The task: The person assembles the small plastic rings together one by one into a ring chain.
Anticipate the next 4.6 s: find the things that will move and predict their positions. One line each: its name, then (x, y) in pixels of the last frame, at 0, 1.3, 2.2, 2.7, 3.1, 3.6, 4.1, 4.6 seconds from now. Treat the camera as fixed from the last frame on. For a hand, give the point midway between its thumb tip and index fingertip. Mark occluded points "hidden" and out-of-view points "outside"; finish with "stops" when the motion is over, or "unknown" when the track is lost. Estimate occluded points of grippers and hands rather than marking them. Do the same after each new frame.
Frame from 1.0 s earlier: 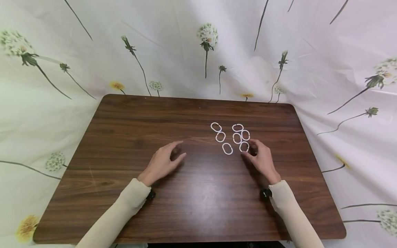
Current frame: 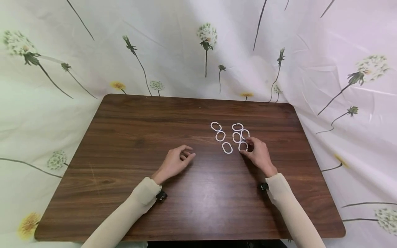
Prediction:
white plastic ring: (243, 146) (243, 150) (242, 151) (242, 152) (241, 153) (240, 152) (238, 150) (234, 146)
left hand: (186, 153) (214, 148) (219, 147) (218, 148) (218, 148) (217, 146) (213, 145) (211, 143)

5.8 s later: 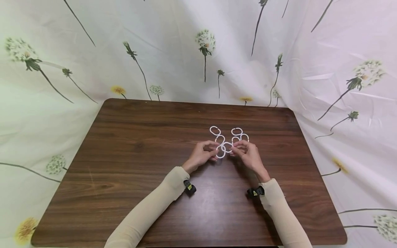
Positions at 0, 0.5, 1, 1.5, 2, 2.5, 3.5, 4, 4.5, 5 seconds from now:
white plastic ring: (228, 147) (227, 148) (226, 146) (227, 147) (225, 147) (223, 147) (222, 149) (221, 150) (217, 147) (215, 147)
right hand: (224, 147) (222, 148) (222, 147) (223, 146) (222, 145) (218, 144) (217, 144) (217, 144) (229, 137) (236, 139)

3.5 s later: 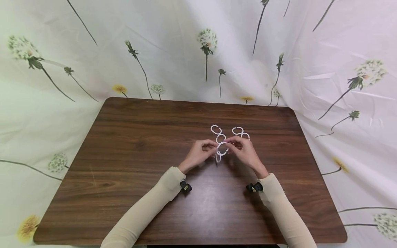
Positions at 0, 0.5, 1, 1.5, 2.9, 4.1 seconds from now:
white plastic ring: (223, 148) (222, 149) (219, 146) (217, 146) stops
right hand: (218, 143) (218, 143) (230, 136) (237, 138) (236, 136) (243, 139)

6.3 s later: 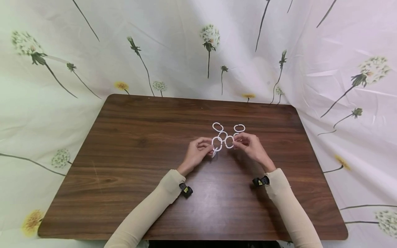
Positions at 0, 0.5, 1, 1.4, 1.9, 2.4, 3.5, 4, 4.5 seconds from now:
white plastic ring: (230, 142) (227, 143) (227, 143) (225, 141) (226, 137) (224, 136) (222, 138) (222, 138) (218, 139)
right hand: (225, 142) (223, 143) (223, 144) (221, 143) (221, 139) (220, 139) (216, 142) (216, 139) (225, 134)

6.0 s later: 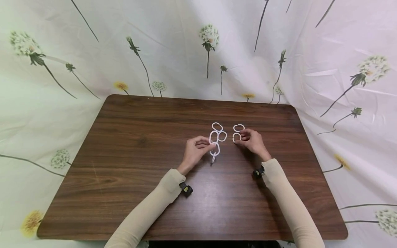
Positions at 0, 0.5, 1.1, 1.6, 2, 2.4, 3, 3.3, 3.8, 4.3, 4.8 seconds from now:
white plastic ring: (213, 138) (215, 140) (214, 138) (215, 138) (215, 139) (216, 139) (217, 139) (217, 140) (217, 139) (219, 140) (222, 142)
white plastic ring: (237, 138) (236, 138) (235, 141) (235, 142) (233, 139) (230, 140) (228, 140) (227, 140) (226, 141) (223, 139) (223, 137)
right hand: (230, 137) (229, 139) (230, 139) (229, 139) (228, 136) (224, 137) (223, 138) (223, 138) (222, 140) (220, 139) (220, 137)

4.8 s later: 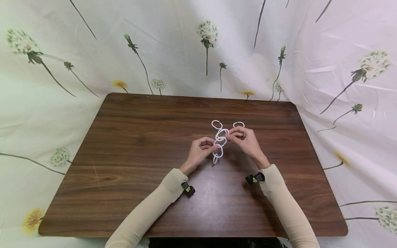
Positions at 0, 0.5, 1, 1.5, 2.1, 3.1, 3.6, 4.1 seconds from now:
white plastic ring: (218, 151) (215, 152) (215, 149) (214, 148) (211, 148) stops
white plastic ring: (215, 159) (212, 158) (214, 156) (213, 154) stops
white plastic ring: (221, 140) (219, 143) (218, 142) (215, 141) (213, 141) (212, 139) stops
white plastic ring: (222, 135) (221, 135) (220, 136) (217, 135) (215, 134) (211, 131) (209, 131) (209, 133)
left hand: (209, 144) (210, 143) (206, 140) (207, 140) (204, 137) (199, 130) stops
right hand: (219, 135) (218, 135) (217, 136) (216, 135) (217, 135) (235, 126) stops

